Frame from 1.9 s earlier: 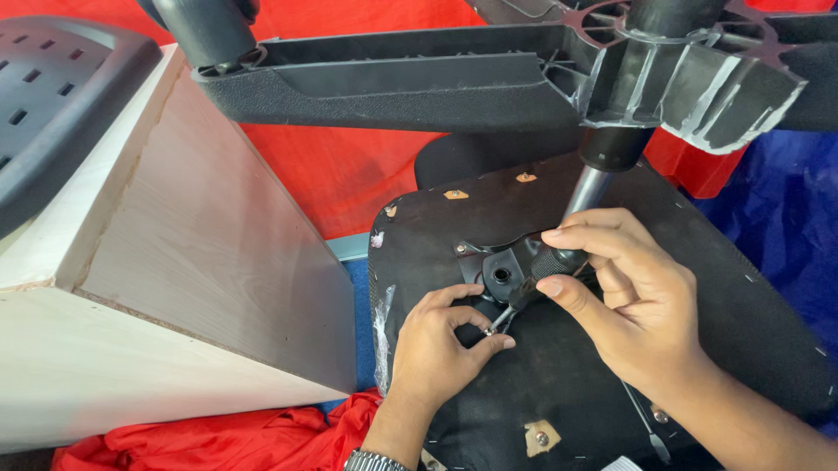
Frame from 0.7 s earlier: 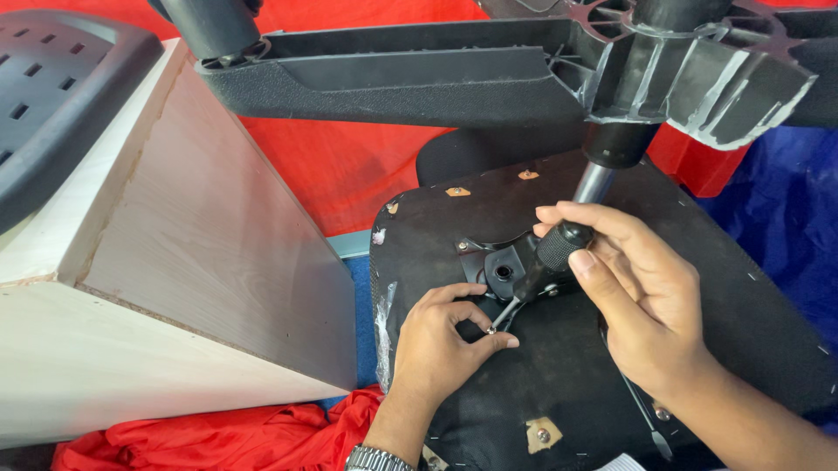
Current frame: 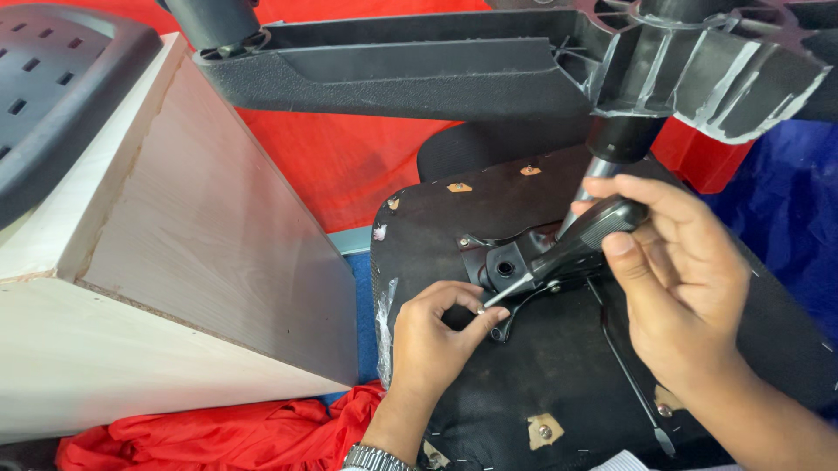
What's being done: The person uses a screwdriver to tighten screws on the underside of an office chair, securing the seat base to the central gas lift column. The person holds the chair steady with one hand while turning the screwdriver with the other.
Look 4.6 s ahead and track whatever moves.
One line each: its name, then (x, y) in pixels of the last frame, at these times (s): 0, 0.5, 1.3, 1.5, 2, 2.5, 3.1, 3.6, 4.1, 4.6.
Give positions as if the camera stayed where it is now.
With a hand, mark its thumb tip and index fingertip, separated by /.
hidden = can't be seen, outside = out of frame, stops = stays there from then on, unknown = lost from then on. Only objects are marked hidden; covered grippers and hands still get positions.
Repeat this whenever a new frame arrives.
black-handled screwdriver: (566, 251) (662, 229) (669, 237) (670, 230) (606, 233) (497, 206) (488, 205) (481, 214) (478, 205) (476, 213)
silver screw: (482, 311) (561, 315) (571, 317) (536, 311) stops
left hand: (503, 312)/(479, 312) (583, 331)/(560, 311) (591, 334)/(575, 307) (541, 287)/(528, 273) (454, 267)/(432, 228) (464, 261)/(443, 225) (466, 262)/(445, 229) (467, 260)/(454, 232) (467, 260)/(455, 238) (466, 260)/(457, 240)
right hand: (608, 235)/(616, 187) (691, 200)/(714, 168) (699, 208)/(721, 181) (702, 201)/(733, 178) (625, 218)/(679, 185) (502, 194)/(520, 157) (489, 192)/(501, 161) (475, 204)/(480, 173) (479, 185)/(473, 148) (480, 202)/(470, 166)

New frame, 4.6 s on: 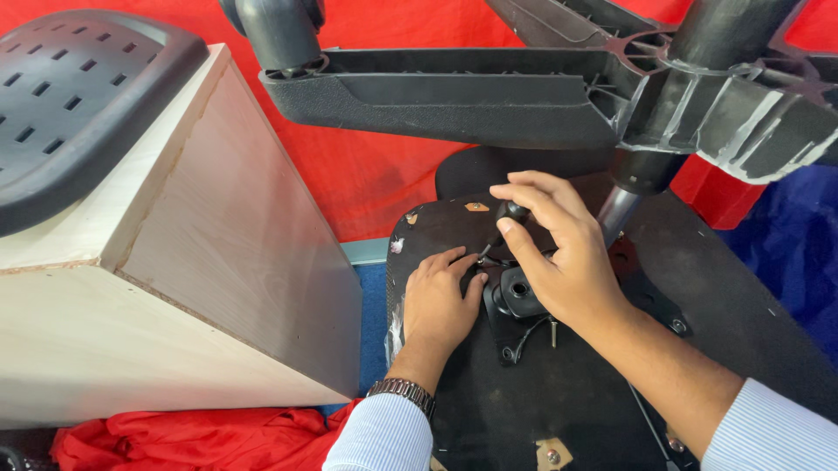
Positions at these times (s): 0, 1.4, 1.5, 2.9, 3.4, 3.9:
right hand: (505, 223)/(498, 188) (522, 219)/(511, 179) (511, 220)/(509, 187) (515, 223)/(511, 186) (512, 232)/(511, 196) (512, 241)/(507, 205)

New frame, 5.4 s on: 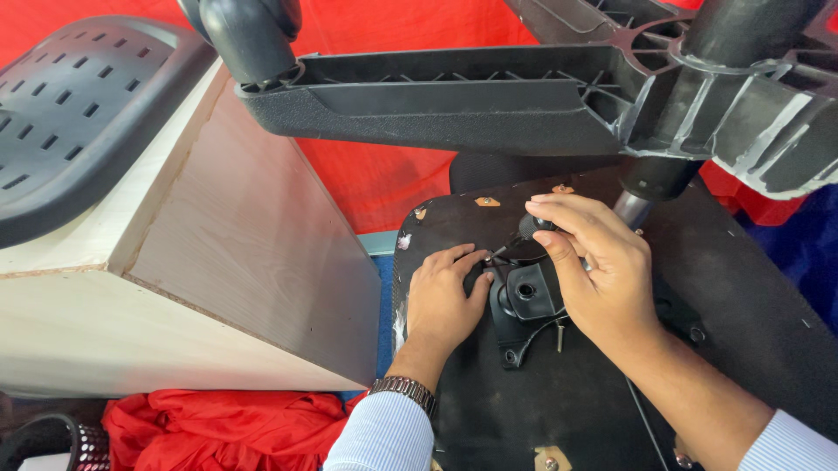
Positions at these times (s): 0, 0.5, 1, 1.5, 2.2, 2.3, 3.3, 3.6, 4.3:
right hand: (540, 230)/(533, 205) (542, 234)/(535, 207) (547, 236)/(541, 210) (541, 231)/(535, 201) (517, 223)/(509, 187) (515, 227)/(510, 195) (523, 220)/(512, 186) (520, 222)/(514, 184) (529, 221)/(518, 180)

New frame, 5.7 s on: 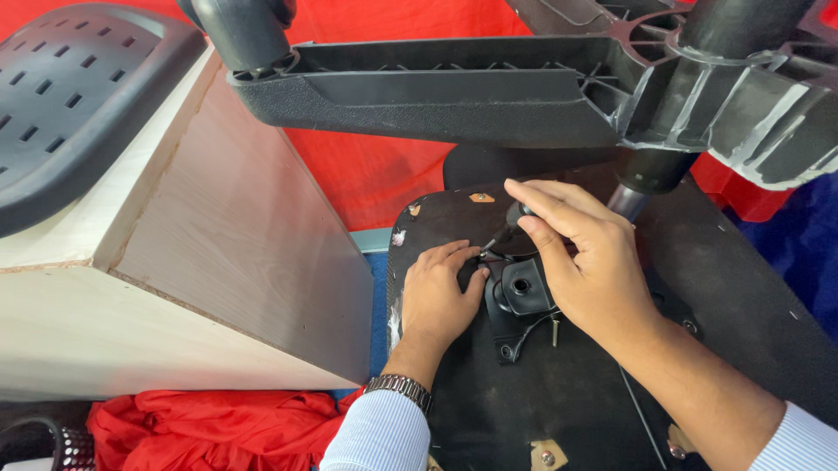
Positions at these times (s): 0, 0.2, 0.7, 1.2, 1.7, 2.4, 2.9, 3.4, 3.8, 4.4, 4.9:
right hand: (524, 218)/(513, 182) (528, 216)/(517, 176) (516, 224)/(511, 179) (519, 224)/(511, 180) (516, 224)/(510, 185) (529, 213)/(517, 178) (541, 208)/(530, 163) (531, 215)/(520, 169) (528, 225)/(512, 182) (519, 228)/(509, 188) (523, 231)/(515, 191)

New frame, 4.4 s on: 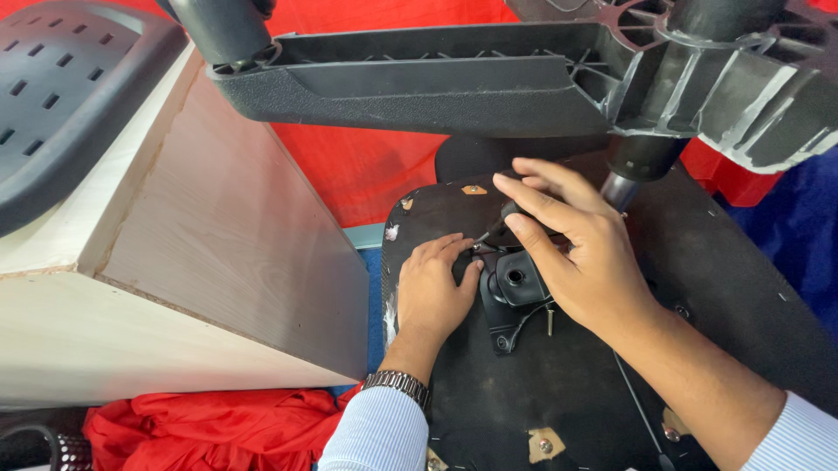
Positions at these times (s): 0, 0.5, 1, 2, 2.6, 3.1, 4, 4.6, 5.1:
black-handled screwdriver: (499, 228) (501, 227) (501, 225) (509, 229) (507, 221) (509, 215) (515, 206) (516, 197) (519, 194)
silver screw: (474, 247) (477, 247) (476, 247) (475, 240) (486, 236) (492, 235) (494, 226) stops
right hand: (512, 220)/(500, 180) (515, 223)/(506, 182) (512, 225)/(513, 174) (527, 229)/(514, 191) (524, 222)/(506, 177) (515, 223)/(501, 182) (507, 221)/(494, 171) (527, 207)/(507, 158) (529, 198)/(514, 148)

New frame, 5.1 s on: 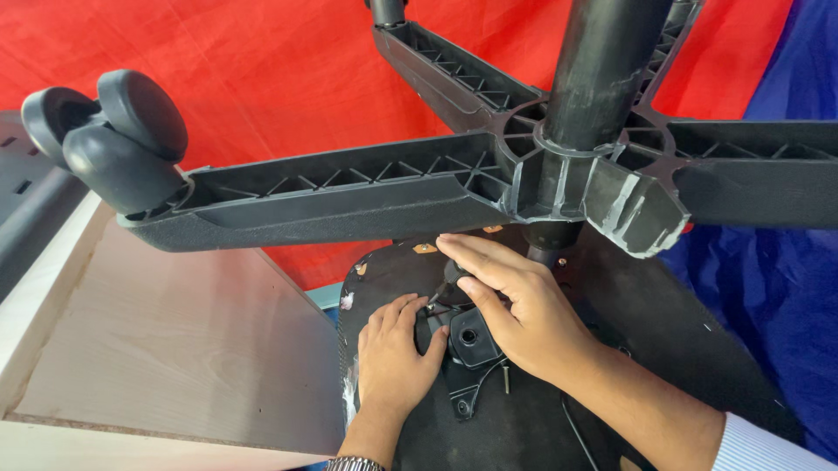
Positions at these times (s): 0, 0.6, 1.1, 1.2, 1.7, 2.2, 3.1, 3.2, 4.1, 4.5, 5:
right hand: (459, 282)/(440, 239) (455, 294)/(442, 245) (451, 308)/(437, 271) (452, 305)/(435, 274) (447, 306)/(433, 274) (455, 302)/(442, 268) (464, 290)/(446, 256) (457, 302)/(443, 262) (464, 289)/(445, 253) (460, 295)/(438, 261) (472, 283)/(451, 241)

